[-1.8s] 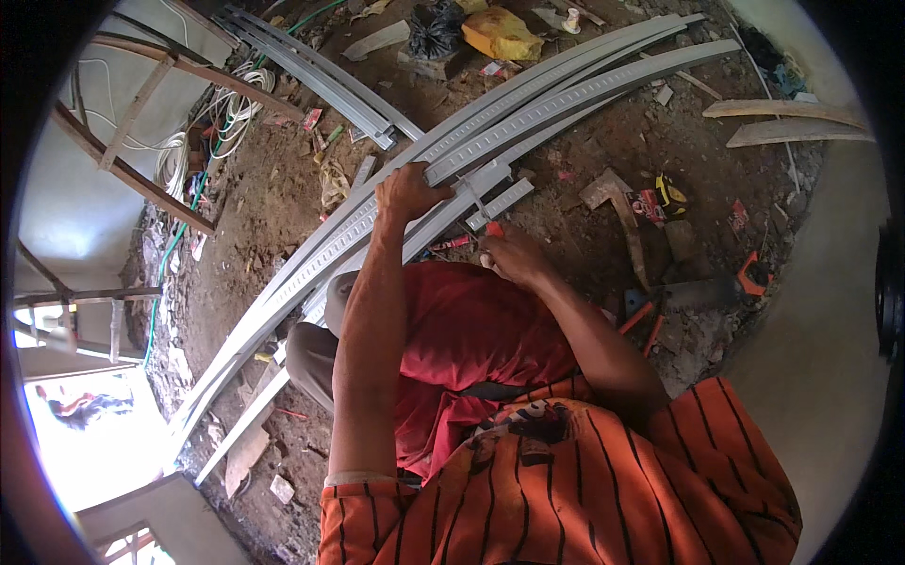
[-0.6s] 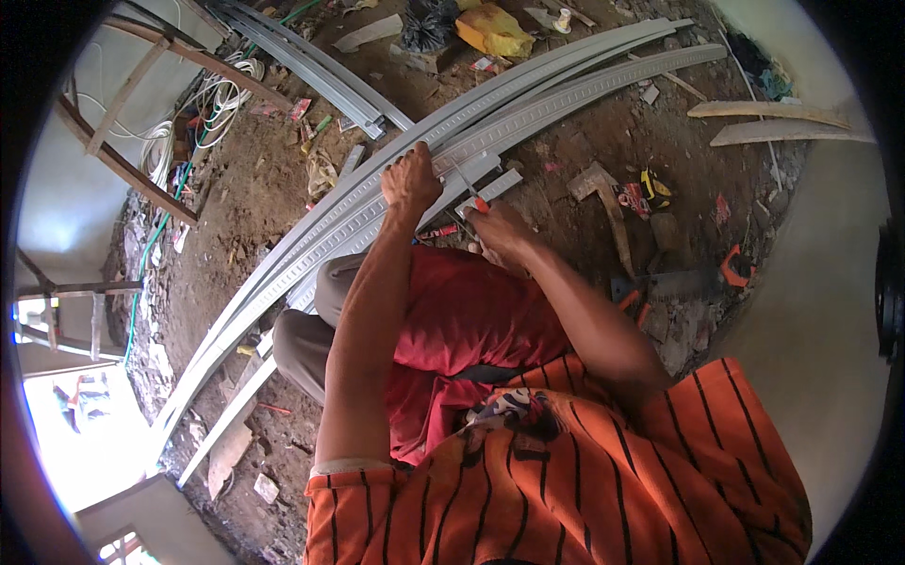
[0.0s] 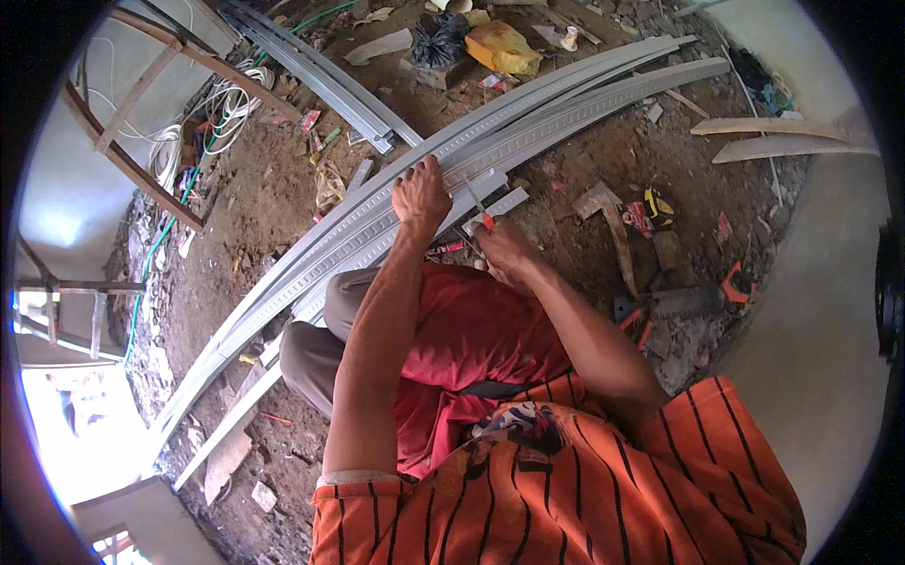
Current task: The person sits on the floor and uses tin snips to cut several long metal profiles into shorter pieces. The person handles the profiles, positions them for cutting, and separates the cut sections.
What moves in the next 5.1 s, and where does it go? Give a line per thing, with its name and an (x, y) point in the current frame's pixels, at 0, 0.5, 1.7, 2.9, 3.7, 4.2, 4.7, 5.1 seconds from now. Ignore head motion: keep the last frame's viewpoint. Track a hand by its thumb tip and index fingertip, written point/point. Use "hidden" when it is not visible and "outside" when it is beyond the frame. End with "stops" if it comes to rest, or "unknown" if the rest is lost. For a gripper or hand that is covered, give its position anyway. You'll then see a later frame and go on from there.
orange-handled tin snips: (484, 215) (481, 212) (474, 206) (477, 199) (491, 218) (491, 220) (494, 231) (498, 257)
shorter silver metal profile: (577, 112) (566, 110) (536, 111) (552, 100) (553, 115) (574, 128) (578, 131) (595, 140)
left hand: (434, 186)/(429, 168) (432, 179)/(426, 160) (420, 170)/(414, 153) (423, 171)/(416, 158) (436, 196)/(432, 185) (441, 205)/(437, 185) (461, 213)/(448, 178) (536, 183)/(525, 166)
right hand: (476, 221)/(485, 240) (471, 219)/(482, 228) (463, 216)/(478, 216) (484, 222)/(491, 233) (493, 235)/(490, 243) (496, 243)/(500, 254) (492, 250)/(501, 257) (489, 260)/(499, 265)

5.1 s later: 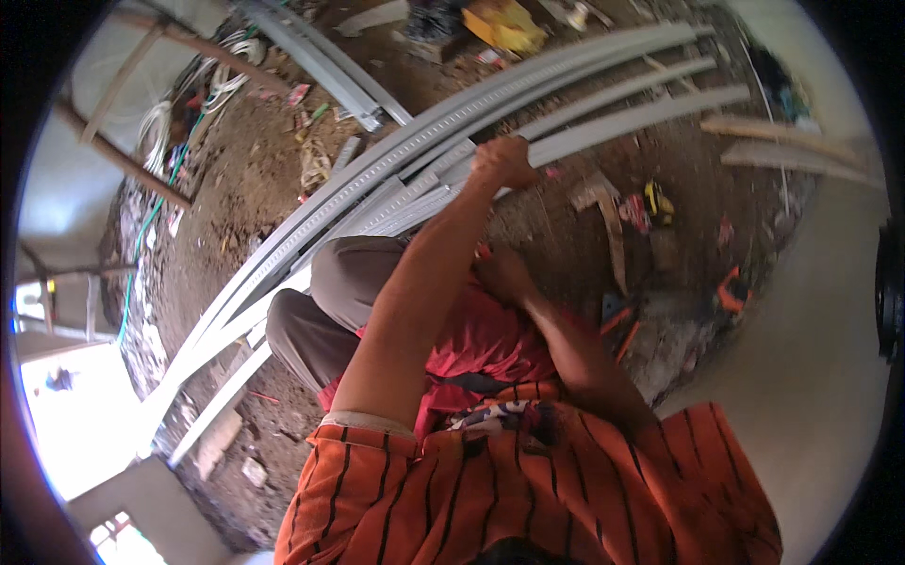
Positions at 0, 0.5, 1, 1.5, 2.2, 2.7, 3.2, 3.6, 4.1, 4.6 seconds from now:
orange-handled tin snips: (482, 251) (488, 246) (529, 227) (535, 210) (535, 203) (529, 206) (539, 226) (532, 214) hidden hidden
shorter silver metal profile: (594, 133) (593, 144) (630, 115) (640, 121) (639, 116) (640, 103) (625, 95) (674, 136) stops
left hand: (527, 175)/(517, 156) (542, 173)/(531, 157) (595, 152)/(584, 140) (600, 152)/(592, 135) (593, 149)/(579, 134) (598, 143)/(587, 130) (582, 162)/(566, 122) (608, 157)/(580, 122) (345, 84)/(322, 73) (329, 225)/(338, 232)
right hand: (472, 254)/(483, 258) (486, 251)/(495, 256) (523, 238)/(534, 235) (536, 222)/(539, 227) (537, 225)/(543, 224) (532, 225)/(539, 225) (539, 229)/(542, 226) (530, 236)/(535, 227) (521, 188)/(529, 166) (488, 136)/(495, 120)

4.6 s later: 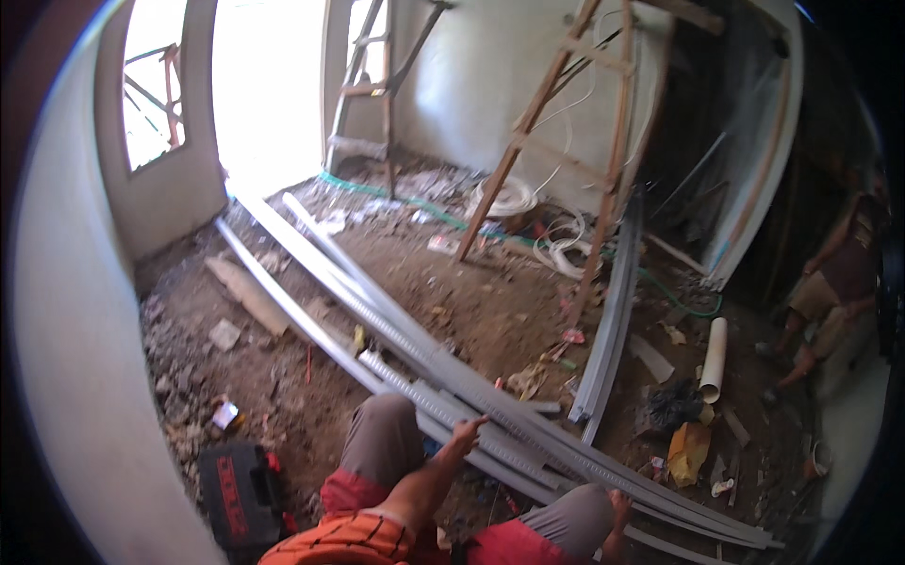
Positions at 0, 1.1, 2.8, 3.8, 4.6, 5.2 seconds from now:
orange-handled tin snips: hidden hidden (611, 496) hidden hidden (610, 535)
long silver metal profile: (410, 332) (439, 380) (559, 136) (802, 359) (644, 389) (650, 380)
left hand: (491, 417)/(483, 424) (502, 498)/(508, 490) (633, 406)/(630, 393) (696, 513)/(705, 493) (609, 502)/(605, 495) (607, 492)/(603, 501)
right hand: (598, 499)/(612, 497) outside/(605, 558) (604, 498)/(611, 497) outside outside (594, 542)/(592, 542)

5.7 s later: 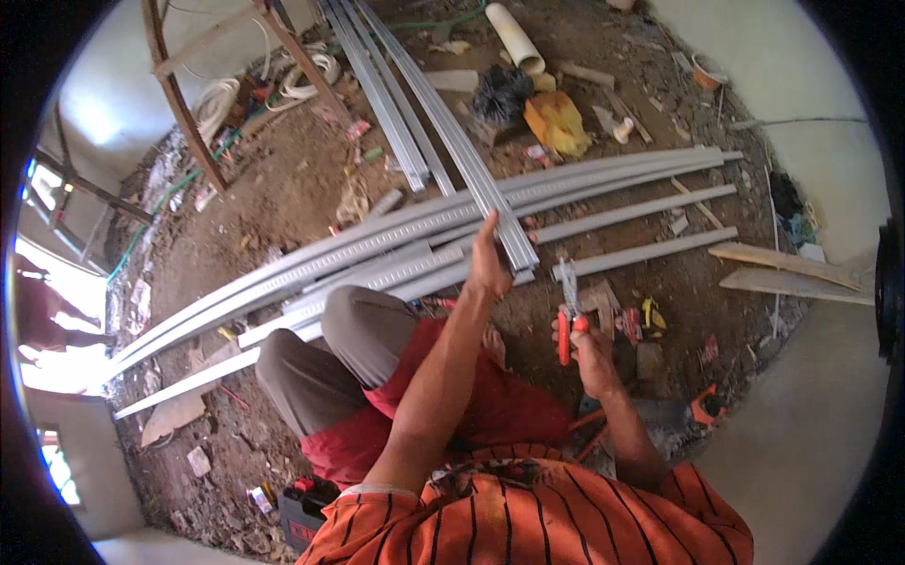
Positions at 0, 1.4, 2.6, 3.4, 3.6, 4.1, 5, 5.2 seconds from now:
orange-handled tin snips: (571, 314) (532, 312) (522, 314) (517, 310) (520, 308) hidden hidden hidden
long silver metal profile: (452, 134) (457, 177) (455, 180) (450, 167) (427, 127) (419, 114) (404, 110) (391, 108)
left hand: (492, 210)/(517, 208) (495, 227)/(503, 237) (485, 226)/(500, 237) (491, 227)/(505, 240) (496, 234)/(507, 242) (486, 229)/(496, 228) (449, 207)/(480, 218) (435, 205)/(466, 215)
right hand: (568, 334)/(560, 315) (529, 341)/(536, 343) (519, 340)/(521, 338) (512, 336)/(505, 331) (510, 336)/(508, 323) (519, 333)/(514, 316) (534, 330)/(530, 332) (522, 326)/(518, 326)

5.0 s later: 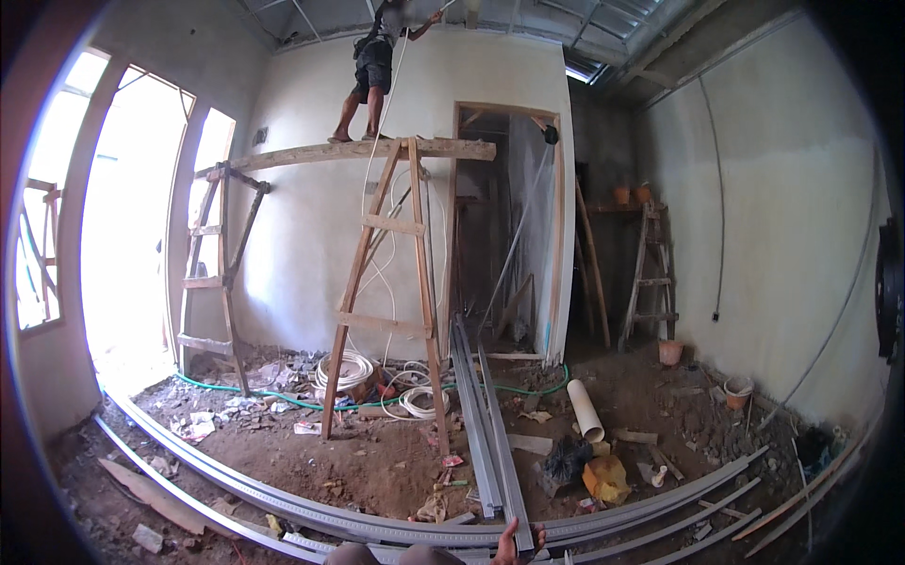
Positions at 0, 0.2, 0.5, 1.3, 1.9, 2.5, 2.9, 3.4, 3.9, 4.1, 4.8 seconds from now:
long silver metal profile: (505, 452) (498, 448) (497, 446) (497, 445) (500, 447) (501, 445) (501, 458) (518, 488) (523, 500) stops
left hand: (516, 519)/(536, 528) (507, 516)/(527, 525) (505, 514)/(525, 523) (504, 517)/(524, 526) (504, 516)/(524, 526) (508, 518)/(526, 530) (503, 519)/(523, 532) (521, 529)/(543, 535) (529, 533)/(546, 542) stops

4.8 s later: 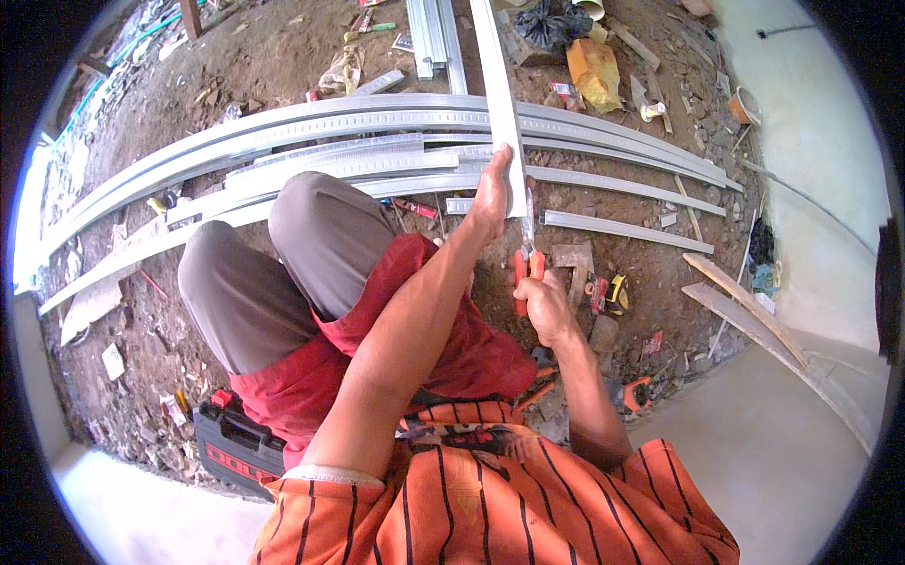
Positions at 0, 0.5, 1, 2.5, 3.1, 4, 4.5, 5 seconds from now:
orange-handled tin snips: (529, 254) (527, 246) (524, 243) (525, 253) (520, 247) (525, 272) (523, 253) (522, 248)
right hand: (519, 290)/(512, 280) (515, 280)/(517, 280) (513, 274)/(513, 263) (514, 289)/(509, 278) (510, 279)/(501, 255) (517, 308)/(513, 304) (513, 291)/(512, 287) (513, 288)/(511, 286)

